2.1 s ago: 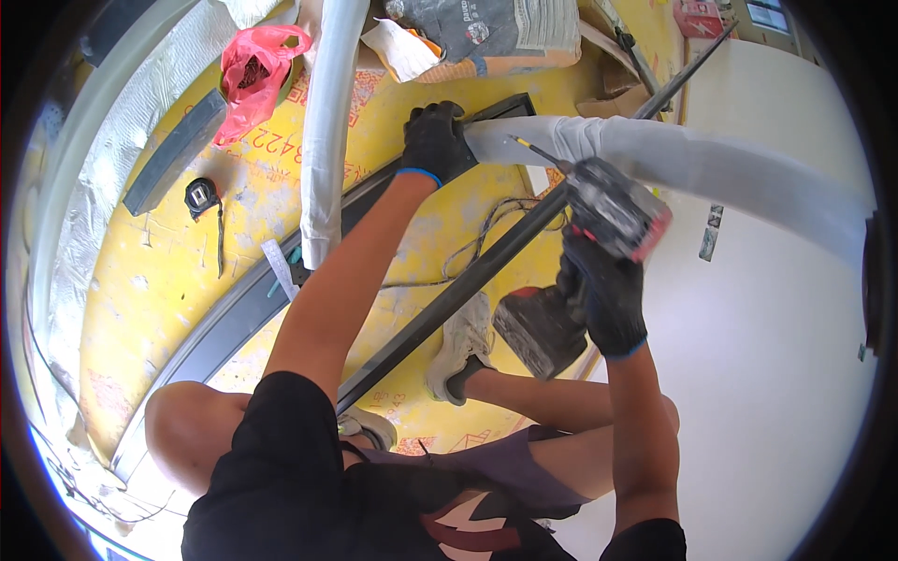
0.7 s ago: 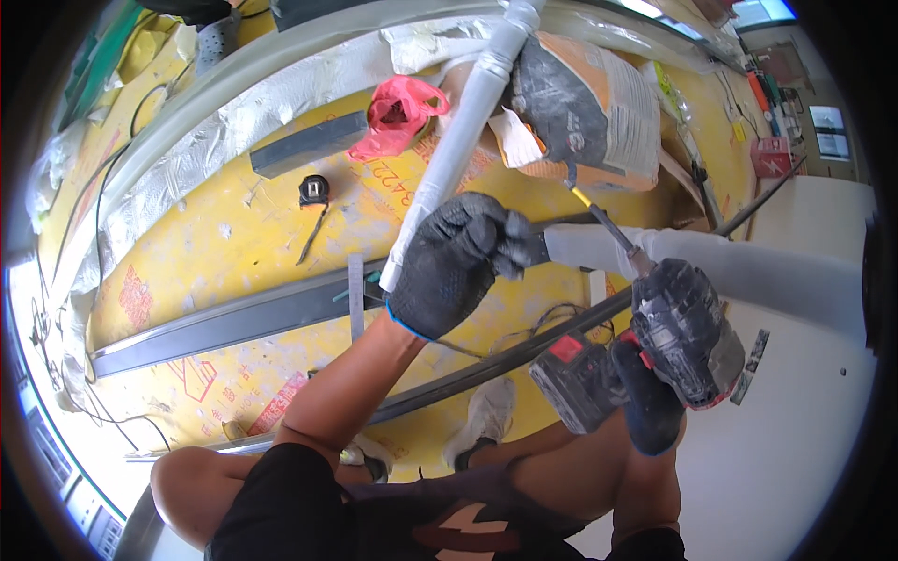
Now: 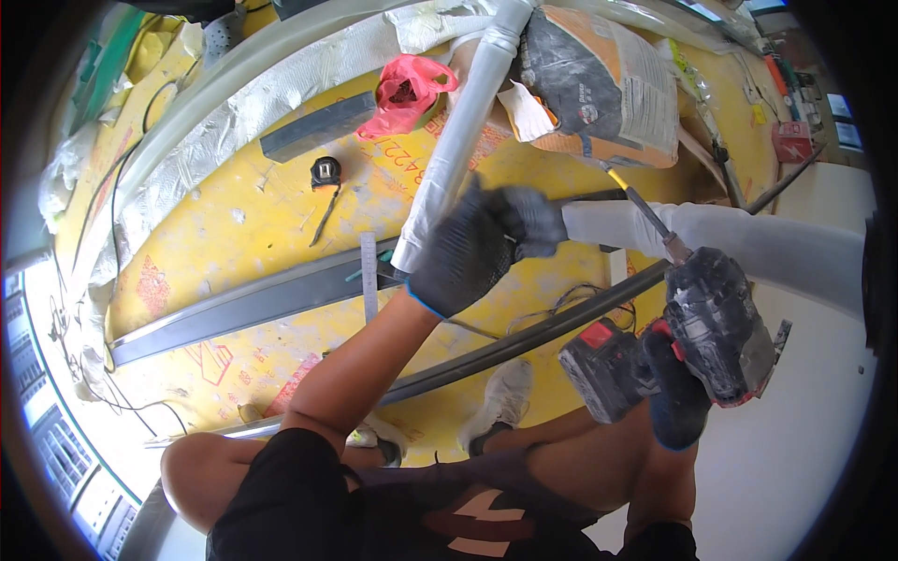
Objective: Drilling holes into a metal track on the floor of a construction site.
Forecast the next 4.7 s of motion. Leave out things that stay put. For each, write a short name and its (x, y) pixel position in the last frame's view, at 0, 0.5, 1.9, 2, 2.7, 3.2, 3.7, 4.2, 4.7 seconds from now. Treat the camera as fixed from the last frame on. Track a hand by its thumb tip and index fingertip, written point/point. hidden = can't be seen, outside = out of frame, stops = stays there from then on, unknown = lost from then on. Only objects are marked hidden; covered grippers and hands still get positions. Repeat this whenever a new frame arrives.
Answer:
black and red cordless drill: (704, 337) (695, 344) (733, 364) (725, 355) (703, 312) (665, 318) (650, 329) (607, 278) (555, 238)
small metal screw: hidden hidden hidden hidden hidden (569, 217) (549, 224) hidden hidden
left hand: (476, 180)/(542, 200) (453, 160)/(454, 148) (511, 218)/(522, 211) (486, 225)/(498, 216) (496, 243)/(509, 223) (545, 219)/(551, 220) (535, 222)/(548, 219) (556, 223)/(562, 223) (543, 208)/(560, 211)
right hand: (662, 336)/(678, 323) (655, 362)/(665, 334) (690, 343)/(695, 332) (682, 338)/(685, 328) (679, 310)/(681, 301) (632, 341)/(631, 332) (610, 359)/(616, 341) (590, 272)/(591, 271) (562, 237)/(567, 241)

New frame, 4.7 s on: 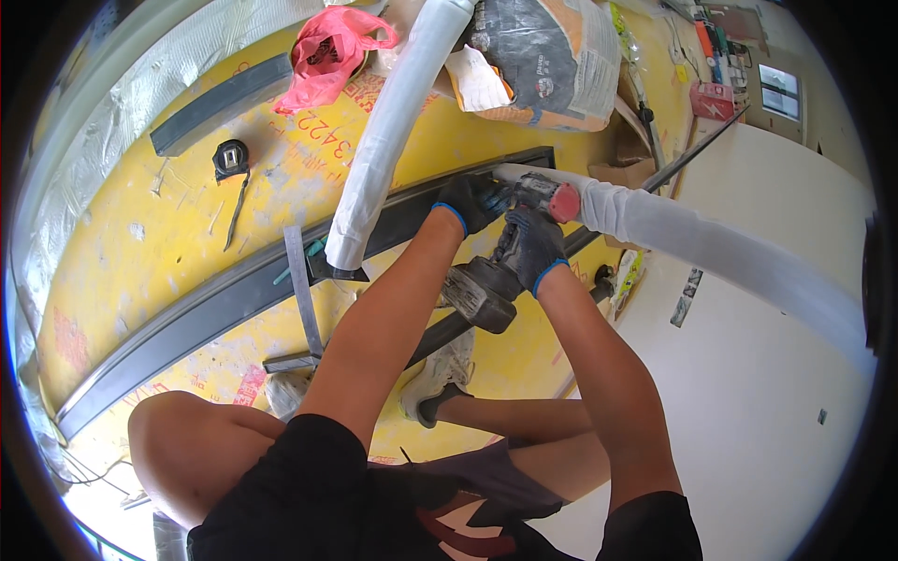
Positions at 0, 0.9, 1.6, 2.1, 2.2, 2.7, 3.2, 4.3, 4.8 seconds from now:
black and red cordless drill: (530, 219) (558, 232) stops
left hand: (508, 181)/(524, 184) (503, 209)/(503, 207) (459, 217)/(463, 192) stops

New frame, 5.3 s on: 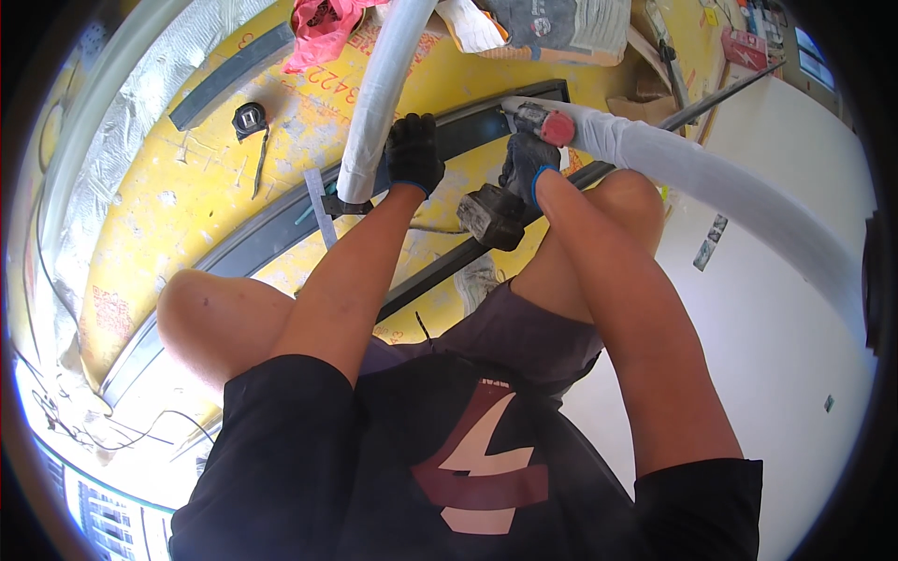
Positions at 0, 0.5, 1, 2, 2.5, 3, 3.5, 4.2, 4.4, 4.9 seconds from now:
black and red cordless drill: (532, 146) (531, 146) (530, 145) (530, 141) (539, 140) (541, 140) (570, 204) (556, 271) (558, 318) (597, 444)
left hand: (434, 153)/(432, 123) (434, 153)/(431, 124) (432, 152)/(430, 125) (430, 151)/(428, 123) (441, 147)/(435, 122) (451, 150)/(435, 118) (482, 127)/(490, 115) (432, 240)/(424, 242) (439, 289)/(428, 289) (620, 393)/(581, 390)
right hand: (510, 139)/(515, 144) (512, 134)/(515, 142) (511, 133)/(513, 142) (501, 129)/(513, 136) (510, 126)/(517, 134) (513, 131)/(520, 138) (556, 198)/(559, 199) (539, 267)/(537, 275) (534, 311)/(534, 321) (560, 456)/(561, 442)

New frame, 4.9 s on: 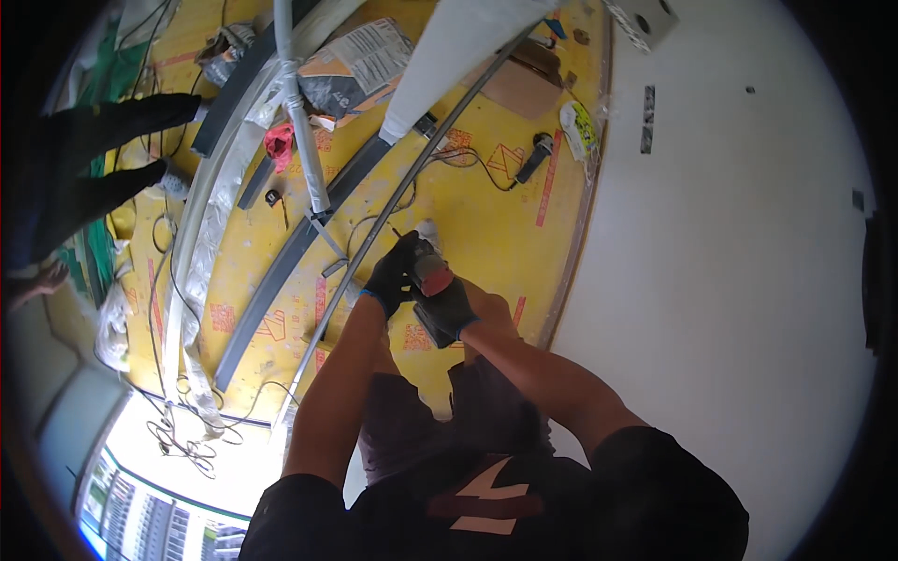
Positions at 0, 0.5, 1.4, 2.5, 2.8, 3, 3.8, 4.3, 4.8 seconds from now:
black and red cordless drill: (431, 276) (455, 241) (454, 222) hidden hidden hidden hidden hidden hidden
left hand: (410, 233)/(421, 250) (452, 258)/(442, 246) (425, 323)/(404, 319) (549, 77)/(540, 62) (554, 50)/(544, 46) outside unknown
right hand: (419, 294)/(420, 286) (462, 322)/(467, 308) (647, 256)/(649, 248) (652, 11)/(649, 13) outside outside outside unknown

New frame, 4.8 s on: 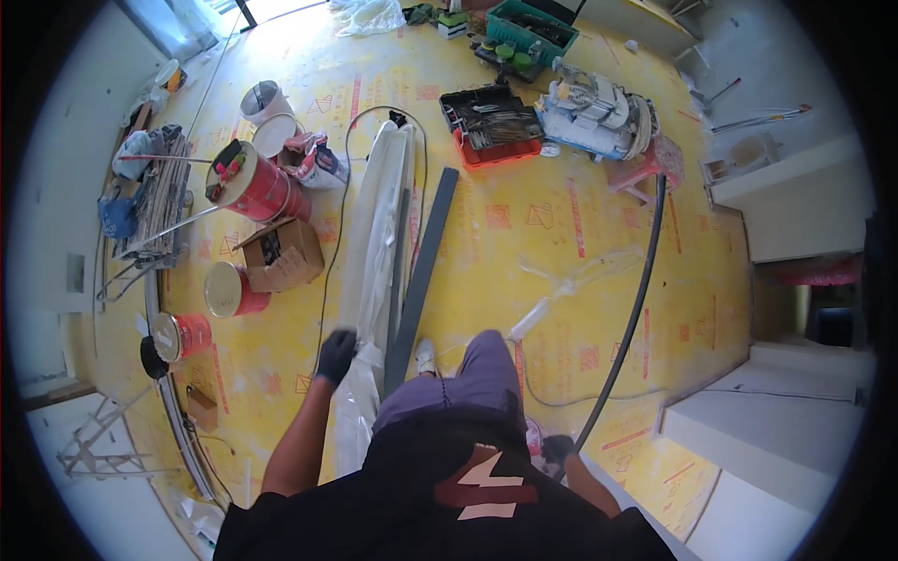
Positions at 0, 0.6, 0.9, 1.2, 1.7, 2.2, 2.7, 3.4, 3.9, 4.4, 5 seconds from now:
left hand: (353, 334)/(356, 336) (315, 314)/(311, 323) (326, 208)/(324, 219) (451, 75)/(453, 81) (458, 121)/(454, 126) (454, 112)/(455, 110) (451, 112)/(454, 112) (454, 112)/(457, 115) (456, 116)/(454, 118) (459, 96)/(460, 102) (480, 83)/(486, 87)
right hand: (543, 437)/(540, 444) (556, 169)/(554, 171) (554, 106)/(553, 110) (514, 100)/(516, 106) (481, 117)/(479, 123) (473, 136)/(469, 144) (473, 135)/(469, 143) (474, 137)/(471, 146) (475, 136)/(471, 144) (477, 128)/(475, 134) (476, 114)/(477, 117)

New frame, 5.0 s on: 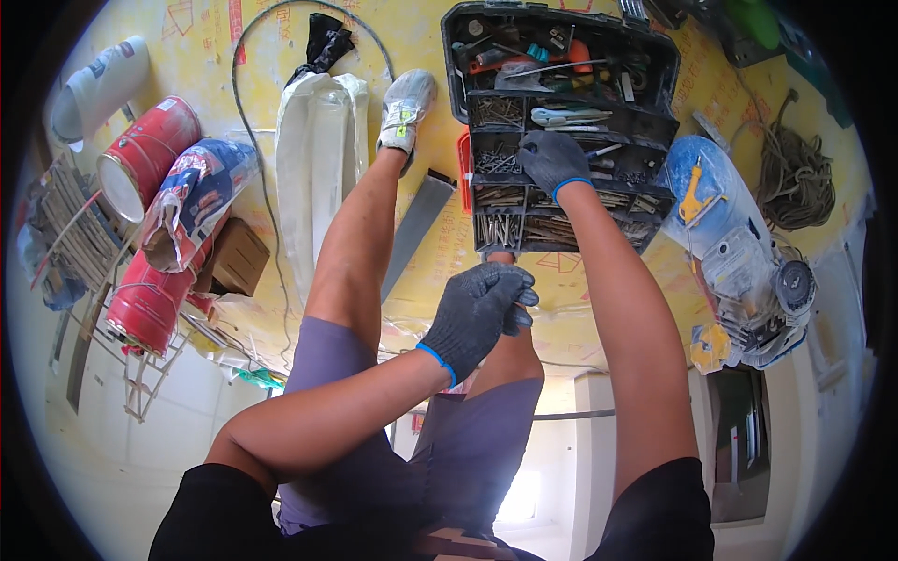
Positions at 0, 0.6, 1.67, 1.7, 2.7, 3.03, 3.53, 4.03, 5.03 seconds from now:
left hand: (521, 273)/(528, 290) (546, 279)/(540, 310) (552, 314)/(546, 311) (558, 331)/(549, 327) (474, 559)/(492, 559) (479, 548)/(492, 538) (444, 501)/(452, 500) (514, 421)/(516, 417) (434, 430)/(433, 428)
right hand: (525, 152)/(527, 145) (503, 150)/(506, 152) (558, 311)/(561, 314) (553, 336)/(557, 338) outside/(498, 554) (484, 532)/(488, 530) (428, 491)/(426, 486) (365, 440)/(362, 433) (323, 384)/(320, 380)

